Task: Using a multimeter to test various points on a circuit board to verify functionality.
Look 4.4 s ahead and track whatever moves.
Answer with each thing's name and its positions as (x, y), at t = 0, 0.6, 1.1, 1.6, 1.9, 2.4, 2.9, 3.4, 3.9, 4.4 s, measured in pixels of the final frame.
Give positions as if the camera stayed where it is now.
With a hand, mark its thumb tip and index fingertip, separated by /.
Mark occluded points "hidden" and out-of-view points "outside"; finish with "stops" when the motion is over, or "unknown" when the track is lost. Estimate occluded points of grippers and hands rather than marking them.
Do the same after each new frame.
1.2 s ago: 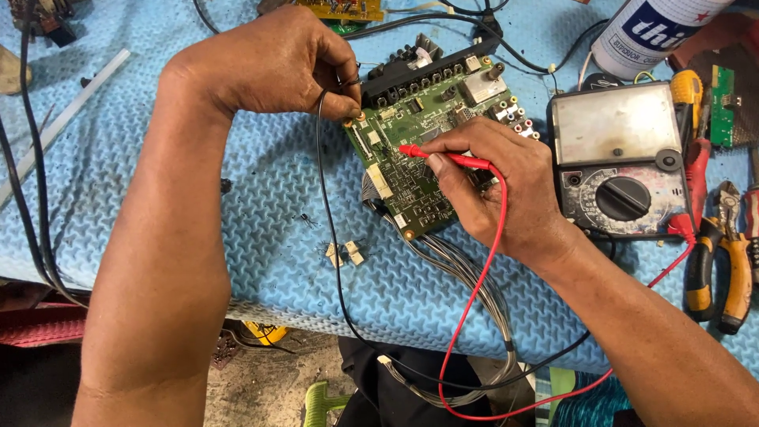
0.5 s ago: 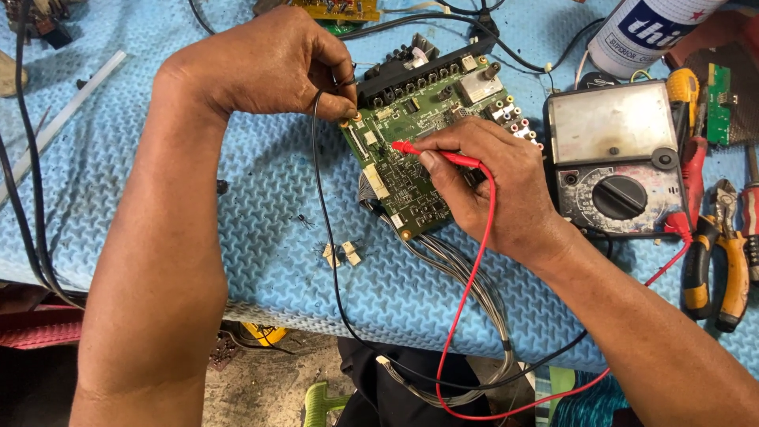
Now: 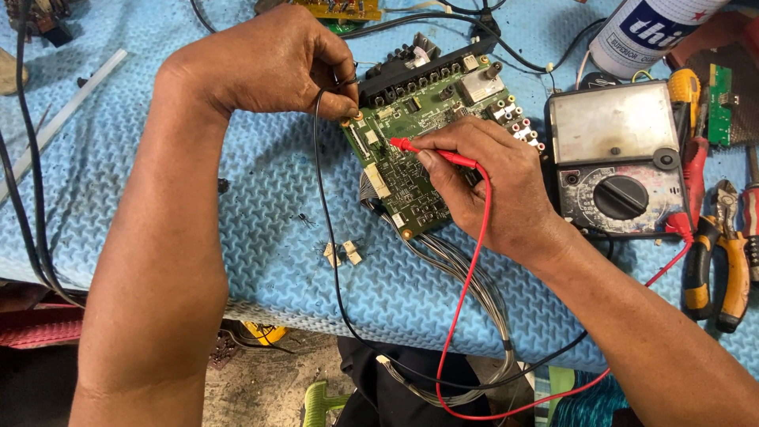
red multimeter probe: (438, 153) (435, 151) (429, 147) (425, 144) (421, 143) (422, 145) (432, 149) (438, 154) stops
right hand: (421, 154)/(416, 146) (420, 155)/(414, 143) (413, 158)/(407, 137) (412, 153)/(406, 135) (409, 152)/(403, 135) (409, 155)/(404, 135) (416, 155)/(408, 139) (422, 155)/(416, 147) (425, 157)/(419, 148) (426, 159)/(423, 153)

